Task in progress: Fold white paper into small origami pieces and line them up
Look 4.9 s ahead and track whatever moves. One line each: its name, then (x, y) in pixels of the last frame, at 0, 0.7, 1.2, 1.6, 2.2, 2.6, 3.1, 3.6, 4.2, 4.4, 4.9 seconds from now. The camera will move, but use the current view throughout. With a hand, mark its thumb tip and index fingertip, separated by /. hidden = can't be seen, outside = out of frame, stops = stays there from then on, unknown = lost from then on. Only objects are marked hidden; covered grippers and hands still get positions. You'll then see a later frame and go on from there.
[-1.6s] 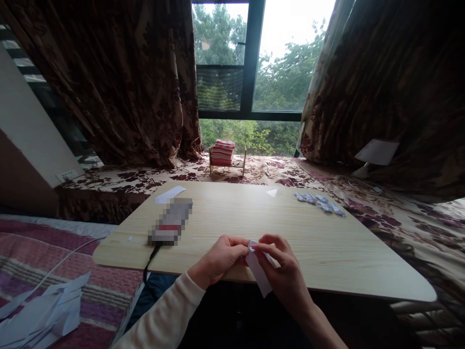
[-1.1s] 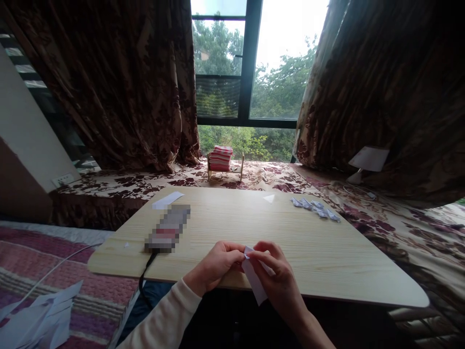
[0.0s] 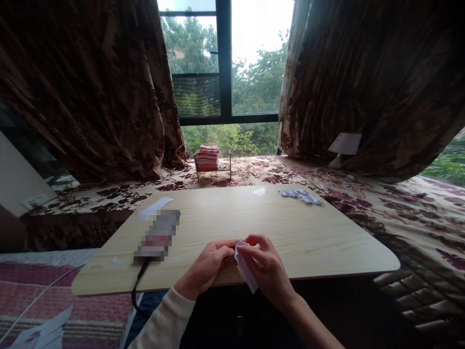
left hand: (239, 254)/(252, 245) (239, 257)/(251, 248) (240, 255)/(247, 245) (239, 256)/(249, 247) (235, 242)/(233, 248) (240, 244)/(237, 252) stops
right hand: (245, 254)/(235, 248) (253, 237)/(246, 238) (245, 236)/(247, 253) (246, 238)/(246, 253) (247, 238)/(247, 249) stops

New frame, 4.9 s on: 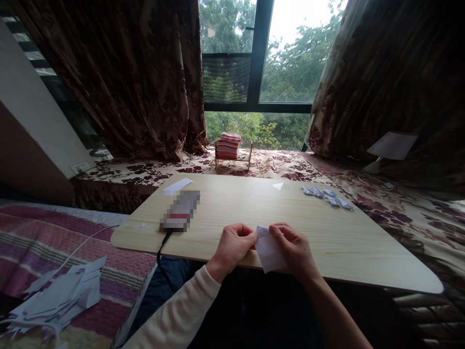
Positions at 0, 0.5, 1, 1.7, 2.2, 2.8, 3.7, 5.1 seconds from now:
white origami paper: (269, 250) (270, 248) (267, 249) (265, 251) (264, 256) (264, 258) (263, 251) (267, 244)
left hand: (262, 233)/(256, 239) (261, 237)/(257, 233) (261, 237)/(266, 242) (261, 236)/(265, 246) (260, 236)/(266, 247) (261, 236)/(264, 252) (259, 224)/(258, 235) (258, 228)/(258, 236)
right hand: (270, 226)/(266, 234) (269, 229)/(266, 233) (269, 233)/(265, 233) (266, 234)/(261, 237) (261, 234)/(257, 239) (262, 230)/(261, 238) (261, 229)/(263, 238) (268, 225)/(267, 232)

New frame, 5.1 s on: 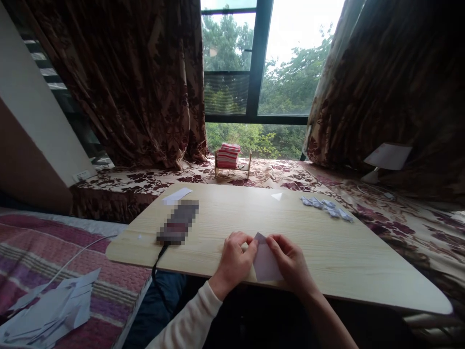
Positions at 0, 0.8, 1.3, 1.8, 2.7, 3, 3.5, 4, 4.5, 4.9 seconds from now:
white origami paper: (266, 260) (270, 267) (264, 262) (262, 268) (264, 249) (263, 248) (257, 250) (255, 249) (254, 249) (249, 248)
left hand: (256, 242)/(257, 250) (261, 247)/(262, 257) (255, 242)/(260, 251) (255, 239)/(257, 245) (258, 236)/(257, 240) (258, 239)/(258, 247) (254, 241)/(258, 252) (256, 239)/(260, 246) (255, 238)/(258, 241) (253, 238)/(254, 239)
right hand: (266, 239)/(266, 246) (266, 240)/(266, 247) (267, 235)/(261, 243) (257, 243)/(258, 251) (270, 238)/(273, 224) (269, 239)/(267, 239) (266, 248)/(260, 245) (265, 247)/(258, 240) (264, 249)/(253, 241) (260, 251)/(249, 240)

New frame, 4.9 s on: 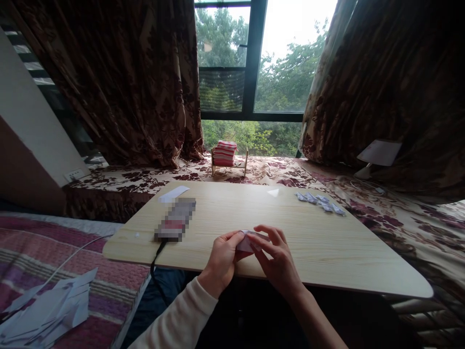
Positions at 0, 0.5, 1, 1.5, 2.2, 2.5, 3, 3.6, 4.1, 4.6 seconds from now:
white origami paper: (246, 242) (246, 242) (250, 241) (254, 234) (259, 230) stops
left hand: (249, 233)/(250, 233) (248, 229)/(247, 233) (249, 231)/(250, 232) (249, 227)/(249, 226) (249, 223)/(250, 221) (249, 223)/(250, 222) (251, 224)/(252, 223) (257, 226)/(257, 228) (268, 238)/(266, 240) (266, 236)/(265, 241)
right hand: (256, 245)/(245, 235) (255, 245)/(245, 236) (260, 239)/(255, 235) (265, 230)/(265, 223) (268, 230)/(265, 237) (265, 230)/(264, 238) (265, 229)/(265, 239) (267, 231)/(267, 239) (267, 231)/(267, 238) (269, 230)/(270, 236)

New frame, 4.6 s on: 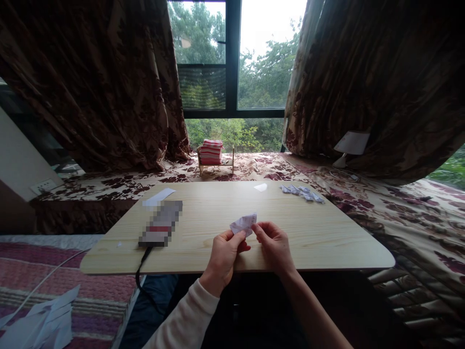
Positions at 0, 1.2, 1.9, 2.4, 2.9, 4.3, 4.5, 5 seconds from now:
white origami paper: (244, 226) (252, 235) (249, 244) (257, 239) (252, 238) (239, 231) (240, 221) (243, 229)
left hand: (249, 231)/(249, 236) (255, 236)/(255, 244) (259, 241)/(262, 254) (254, 241)/(259, 251) (254, 240)/(257, 250) (236, 227)/(239, 231) (232, 220)/(236, 220) (238, 222)/(240, 227)
right hand: (253, 225)/(255, 230) (259, 225)/(258, 221) (246, 238)/(247, 242) (253, 219)/(250, 227) (251, 231)/(254, 238) (271, 219)/(272, 224) (259, 216)/(254, 219) (243, 224)/(241, 225)

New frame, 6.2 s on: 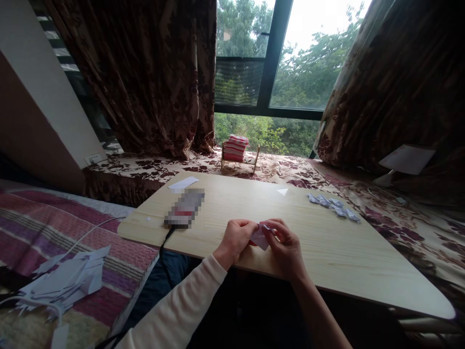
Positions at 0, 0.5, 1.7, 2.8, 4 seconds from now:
white origami paper: (260, 237) (258, 235) (259, 232) (260, 228) (274, 234)
left hand: (261, 225)/(262, 233) (258, 224)/(258, 232) (260, 222)/(260, 229) (255, 224)/(258, 219) (277, 236)/(278, 242)
right hand: (264, 228)/(260, 227) (266, 231)/(258, 227) (265, 229)/(259, 227) (270, 224)/(264, 214) (281, 222)/(276, 219)

